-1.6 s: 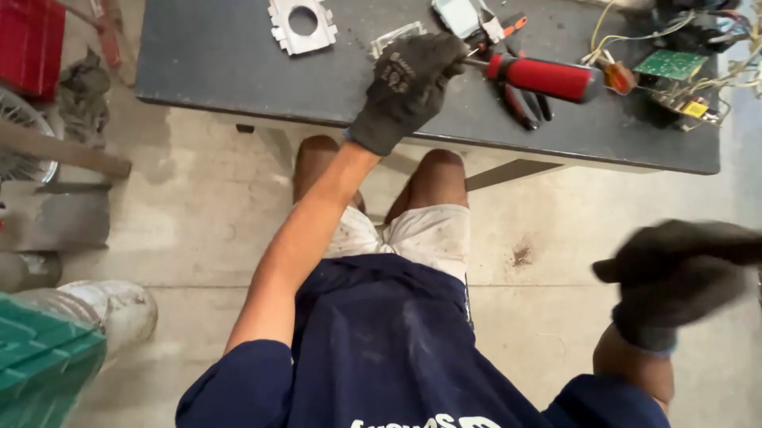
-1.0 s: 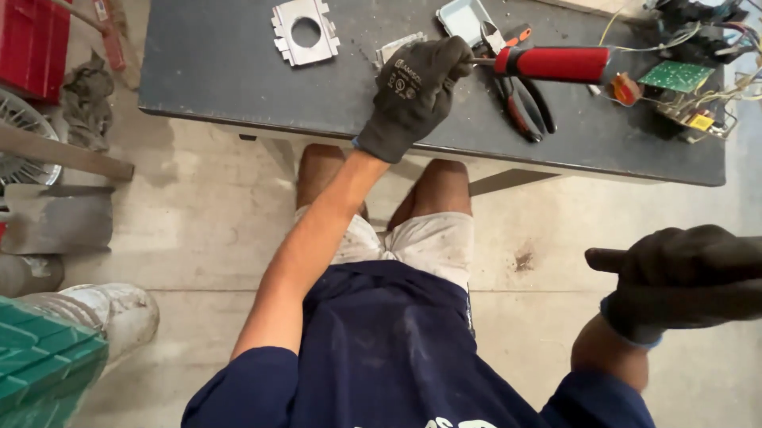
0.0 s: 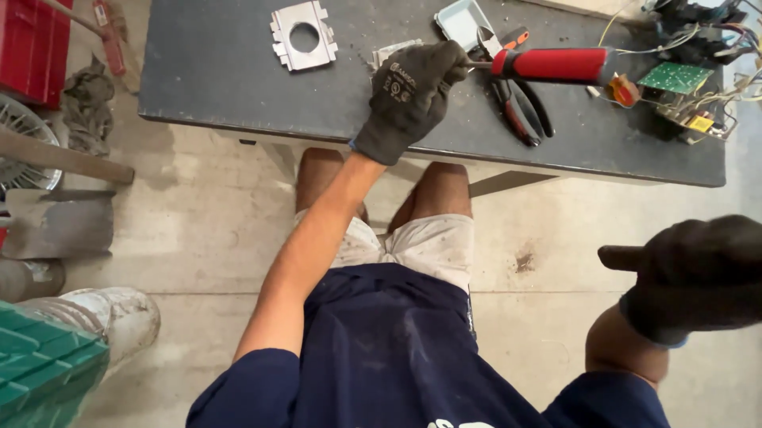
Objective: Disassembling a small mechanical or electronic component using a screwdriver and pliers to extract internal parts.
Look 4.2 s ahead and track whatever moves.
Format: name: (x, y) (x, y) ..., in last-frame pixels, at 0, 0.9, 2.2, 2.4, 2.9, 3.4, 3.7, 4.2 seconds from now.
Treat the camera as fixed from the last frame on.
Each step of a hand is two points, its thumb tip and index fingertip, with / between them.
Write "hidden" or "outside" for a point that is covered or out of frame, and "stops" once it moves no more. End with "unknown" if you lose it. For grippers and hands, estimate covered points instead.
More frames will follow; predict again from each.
red-handled flathead screwdriver: (502, 64) (493, 43) (546, 120) (528, 115) (558, 146) (514, 101) (519, 92) (449, 170)
wooden-handled ball-peen hammer: (732, 264) (704, 152) (566, 89) stops
magnetron core with metal fins: (399, 57) (399, 57) (399, 57) (390, 85) (399, 89) (396, 81) (387, 66) (384, 66)
left hand: (453, 71)/(462, 63) (442, 55)/(450, 47) (419, 107)/(361, 45) (415, 118)/(395, 67) (408, 122)/(398, 75) (400, 114)/(396, 62) (390, 104)/(370, 50) (352, 84)/(365, 49)
right hand: outside/(723, 240) (674, 174)/(634, 177) (586, 136)/(591, 115) (557, 125)/(577, 95) (578, 165)/(608, 148) (560, 78)/(554, 69) (543, 87)/(560, 60) (437, 202)/(458, 189)

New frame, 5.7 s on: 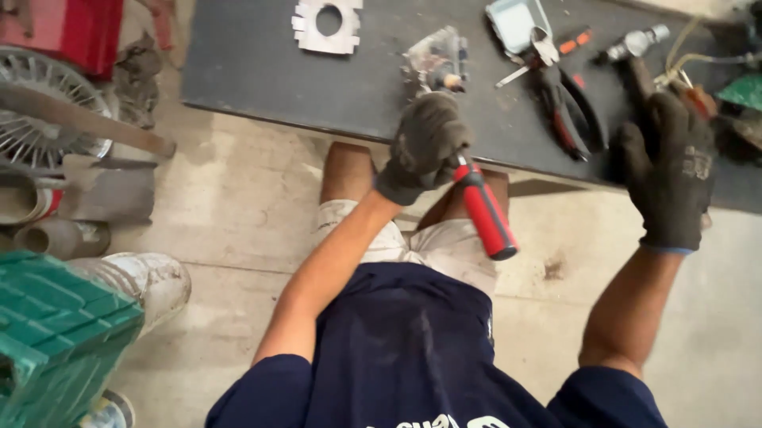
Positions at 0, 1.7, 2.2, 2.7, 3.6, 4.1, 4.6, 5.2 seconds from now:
red-handled flathead screwdriver: (464, 172) (511, 158) (511, 139) (514, 133) (294, 21) (314, 18) stops
wooden-handled ball-peen hammer: (658, 113) (679, 330) (626, 271) (663, 233) (656, 151) stops
magnetron core with metal fins: (436, 62) (436, 62) (436, 62) (436, 62) (436, 62) (466, 102) (455, 115) (456, 116)
left hand: (472, 159)/(469, 140) (511, 138)/(495, 122) (502, 128)/(494, 112) (508, 119)/(504, 108) (292, 32)/(280, 0) (413, 111)/(383, 30) (435, 155)/(435, 70) (435, 182)/(438, 86)
right hand: (633, 135)/(661, 98) (604, 296)/(593, 307) (591, 277)/(569, 279) (642, 235)/(627, 224) (435, 81)/(506, 9) (444, 147)/(462, 63) (439, 159)/(438, 79) (432, 165)/(443, 91)

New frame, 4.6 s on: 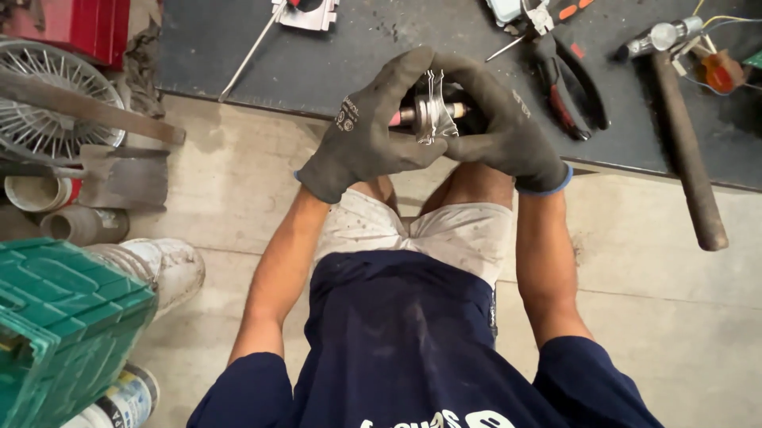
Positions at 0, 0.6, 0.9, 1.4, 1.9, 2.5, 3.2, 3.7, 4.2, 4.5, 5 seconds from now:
red-handled flathead screwdriver: (275, 17) (275, 17) (275, 17) (275, 17) (275, 17) (275, 17) (275, 17) (275, 17) (226, 13) (372, 100) (402, 64)
magnetron core with metal fins: (431, 112) (432, 114) (434, 120) (431, 117) (435, 118) (437, 115) (435, 119) (467, 75) (451, 66) (447, 58) (442, 56)
left hand: (434, 146)/(427, 54) (434, 175)/(429, 71) (430, 165)/(425, 81) (428, 160)/(418, 75) (431, 165)/(418, 73) (427, 168)/(419, 78) (409, 175)/(412, 80) (368, 60)/(333, 0) (266, 14)/(254, 5) (396, 65)/(380, 72) (411, 55)/(391, 35)
right hand: (434, 152)/(428, 64) (429, 158)/(435, 77) (430, 159)/(431, 80) (428, 159)/(430, 75) (426, 157)/(428, 74) (425, 159)/(427, 76) (418, 160)/(424, 79) (423, 116)/(490, 43) (443, 85)/(487, 32) (438, 85)/(483, 26) (438, 83)/(477, 23)

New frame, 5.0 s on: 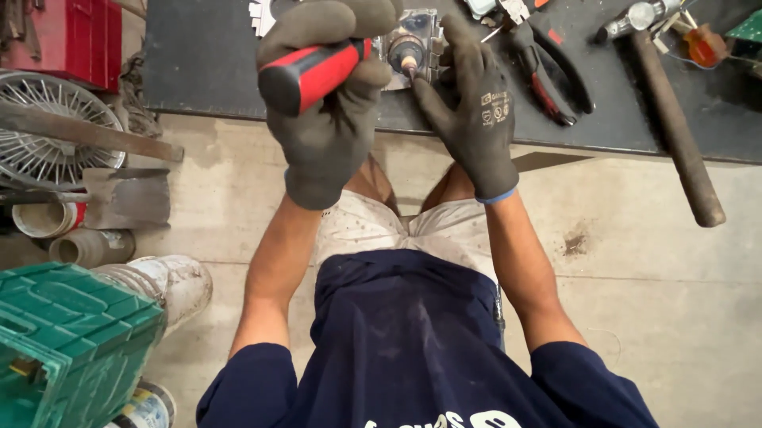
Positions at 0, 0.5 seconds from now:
red-handled flathead screwdriver: (351, 53) (375, 49)
magnetron core with metal fins: (408, 50) (429, 65)
left hand: (378, 51)/(352, 31) (411, 52)/(410, 27)

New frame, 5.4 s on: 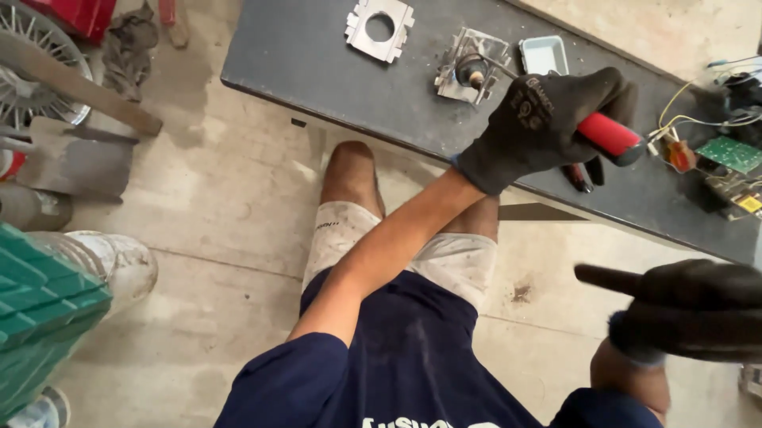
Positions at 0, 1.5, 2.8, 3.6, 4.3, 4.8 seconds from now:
red-handled flathead screwdriver: (560, 107) (314, 49) (378, 79) stops
wooden-handled ball-peen hammer: (714, 297) (657, 180) stops
magnetron core with metal fins: (472, 67) (472, 67) (471, 130) (470, 143) (465, 135) (453, 117)
left hand: (603, 145)/(605, 119) (314, 87)/(315, 44) (450, 97)/(444, 106) (451, 110)/(439, 123) (433, 102)/(439, 111) (395, 110)/(401, 81)
right hand: (656, 258)/(705, 274) (489, 116)/(536, 72) (419, 164)/(486, 105) (439, 172)/(477, 113) (433, 180)/(493, 105) (461, 147)/(472, 104)

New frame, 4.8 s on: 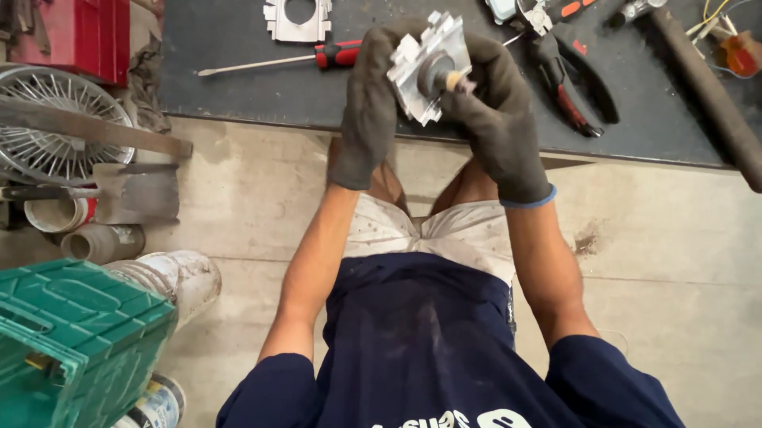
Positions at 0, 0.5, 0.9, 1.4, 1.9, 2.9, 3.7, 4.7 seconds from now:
magnetron core with metal fins: (430, 69) (439, 86) (424, 89) (457, 100) (446, 100) (446, 134) (445, 122) (441, 116)
left hand: (385, 72)/(383, 37) (403, 69)/(434, 36) (402, 57)/(407, 59) (459, 167)/(451, 51) (445, 132)/(433, 70) (440, 172)/(436, 96) (432, 171)/(443, 78) (434, 162)/(438, 64)
right hand: (452, 100)/(453, 44) (461, 73)/(448, 46) (420, 149)/(448, 47) (461, 139)/(459, 57) (451, 127)/(445, 65) (443, 170)/(455, 94) (446, 163)/(452, 71) (449, 155)/(446, 62)

